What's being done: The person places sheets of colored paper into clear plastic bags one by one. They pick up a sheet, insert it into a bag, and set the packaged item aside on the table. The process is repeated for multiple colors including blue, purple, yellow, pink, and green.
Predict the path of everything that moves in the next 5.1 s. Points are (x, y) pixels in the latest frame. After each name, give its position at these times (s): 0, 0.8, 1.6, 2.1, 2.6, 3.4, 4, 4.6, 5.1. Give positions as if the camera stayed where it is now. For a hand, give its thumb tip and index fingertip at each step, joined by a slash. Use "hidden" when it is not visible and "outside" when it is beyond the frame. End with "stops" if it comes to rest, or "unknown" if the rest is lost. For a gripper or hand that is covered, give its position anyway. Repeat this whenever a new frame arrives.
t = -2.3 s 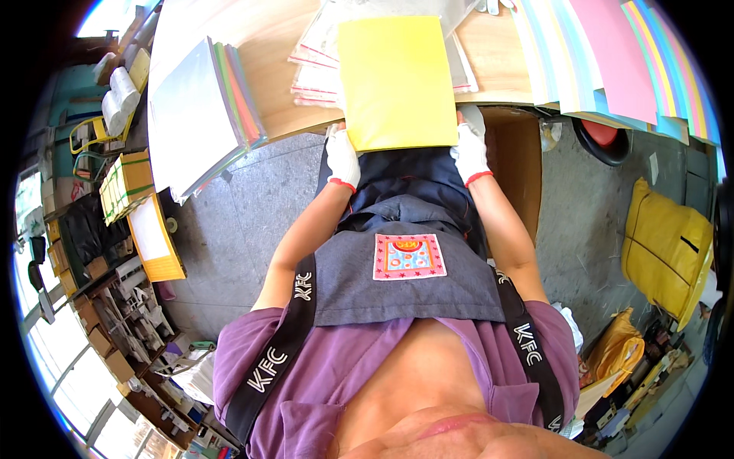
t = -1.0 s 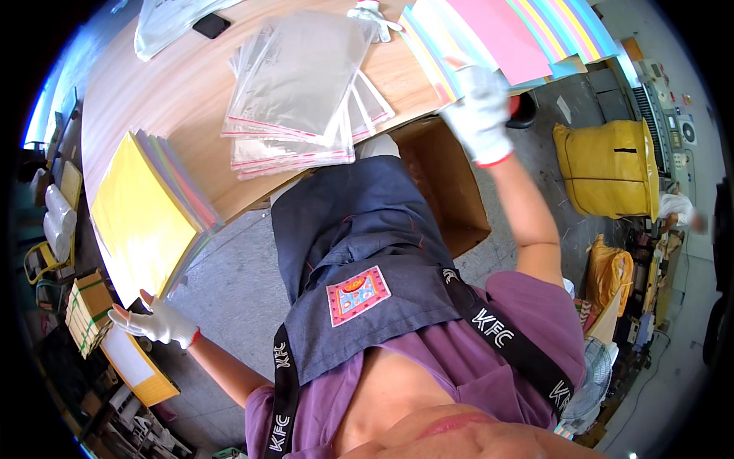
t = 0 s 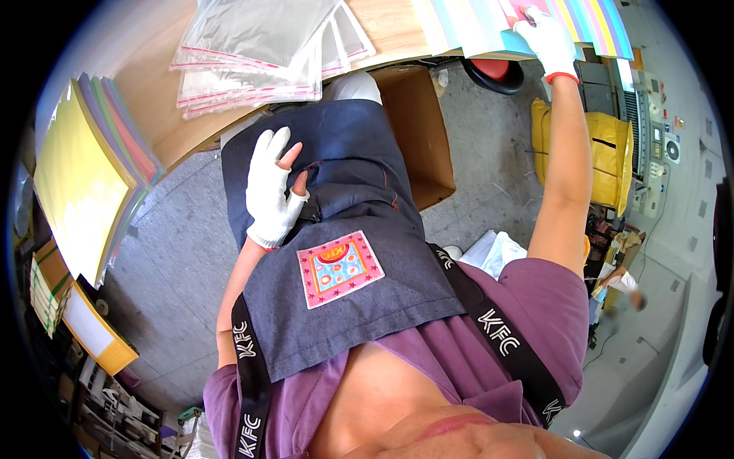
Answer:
stack of pink paper: (522, 9) (524, 1) outside (525, 1) outside outside (315, 10) (302, 26) (343, 120)
clear plastic bag: (255, 23) (255, 23) (255, 23) (255, 23) (255, 23) (255, 23) (255, 23) (255, 23) outside
right hand: (509, 26)/(516, 22) (519, 26)/(525, 18) (520, 27)/(526, 14) (518, 25)/(525, 9) (514, 15)/(525, 8) (550, 12)/(542, 6) (412, 19)/(399, 4) (364, 32)/(363, 10) (422, 127)/(400, 114)

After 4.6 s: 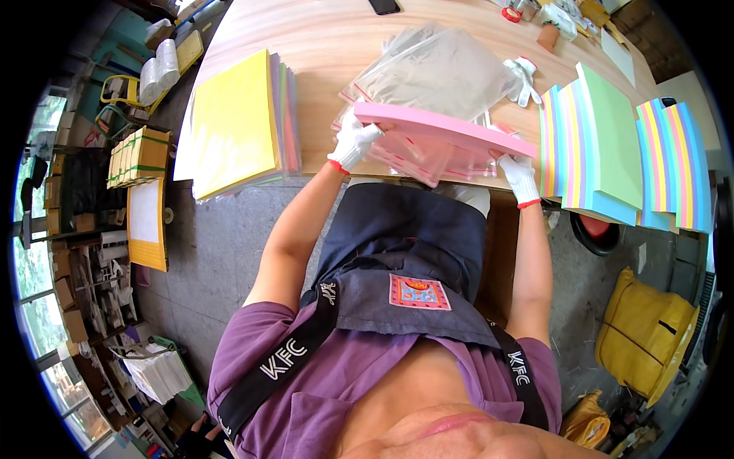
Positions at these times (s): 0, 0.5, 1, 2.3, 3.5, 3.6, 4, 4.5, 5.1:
stack of pink paper: (445, 129) (443, 219) (456, 225) (467, 180) (444, 125) (445, 124) (443, 123) (445, 121) (440, 124)
clear plastic bag: (434, 78) (431, 82) (439, 91) (422, 98) (444, 137) (445, 138) (443, 138) stops
left hand: (392, 121)/(382, 108) (391, 130)/(393, 114) (393, 126)/(405, 117) (397, 158)/(407, 134) (413, 217)/(417, 215) (409, 214)/(413, 211) (396, 198)/(395, 204) (380, 198)/(388, 201) (374, 201)/(379, 205)
right hand: (490, 152)/(496, 133) (501, 252)/(491, 235) (510, 264)/(499, 246) (498, 230)/(489, 224) (460, 188)/(451, 183) (442, 208)/(431, 204) (445, 175)/(436, 150) (411, 194)/(416, 186) (494, 209)/(490, 214)

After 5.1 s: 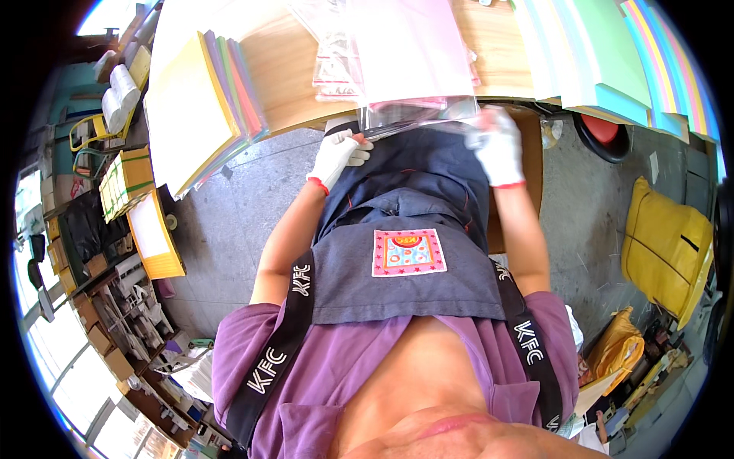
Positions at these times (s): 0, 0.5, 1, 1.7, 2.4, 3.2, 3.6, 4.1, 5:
stack of pink paper: (411, 44) (413, 46) (414, 55) (408, 88) (410, 85) (178, 130) (184, 111) stops
clear plastic bag: (413, 57) (414, 63) (414, 67) (408, 88) (410, 85) (178, 130) (184, 111) stops
stack of green paper: (608, 44) (608, 44) (608, 44) (608, 44) (608, 44) (608, 44) (608, 44) (608, 44) (641, 44)
clear plastic bag: hidden hidden hidden hidden hidden (382, 27) (382, 27) (382, 27) (397, 21)
left hand: (356, 137)/(363, 140) (362, 111)/(386, 97) (350, 146)/(365, 131) (350, 127)/(351, 131) (359, 127)/(362, 127) (166, 186)/(166, 177) (165, 174)/(151, 176) (230, 161)/(212, 152) (380, 95)/(376, 78)
right hand: (489, 122)/(486, 127) (497, 132)/(503, 108) (465, 133)/(457, 124) (466, 127)/(464, 134) (466, 114)/(462, 123) (221, 119)/(237, 111) (409, 59)/(401, 54) (653, 99)/(647, 104) (640, 62)/(636, 57)

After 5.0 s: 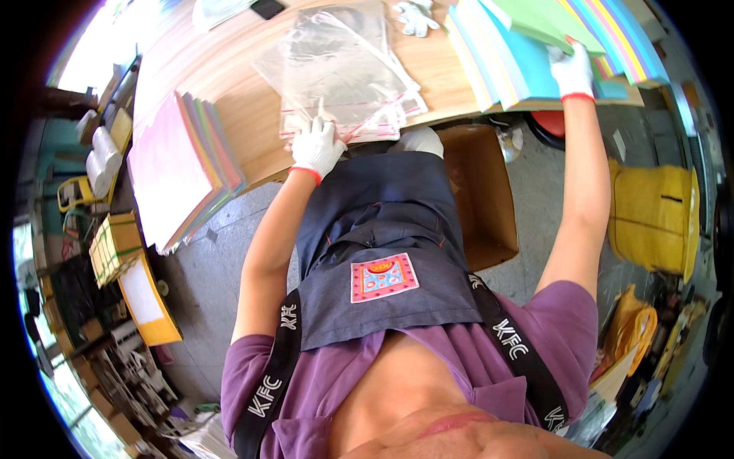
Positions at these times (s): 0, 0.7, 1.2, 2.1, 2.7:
stack of green paper: (541, 18) (393, 163) (394, 122) (374, 132) (357, 99)
clear plastic bag: (342, 71) (332, 74) (326, 69) (346, 98) (366, 111)
left hand: (338, 141)/(332, 126) (313, 129)/(310, 123) (310, 114)/(311, 98) (384, 156)/(387, 150) (378, 189)/(382, 187)
right hand: (562, 41)/(559, 38) (463, 146)/(449, 142) (464, 134)/(452, 130) (434, 154)/(425, 152) (401, 139)/(392, 138)

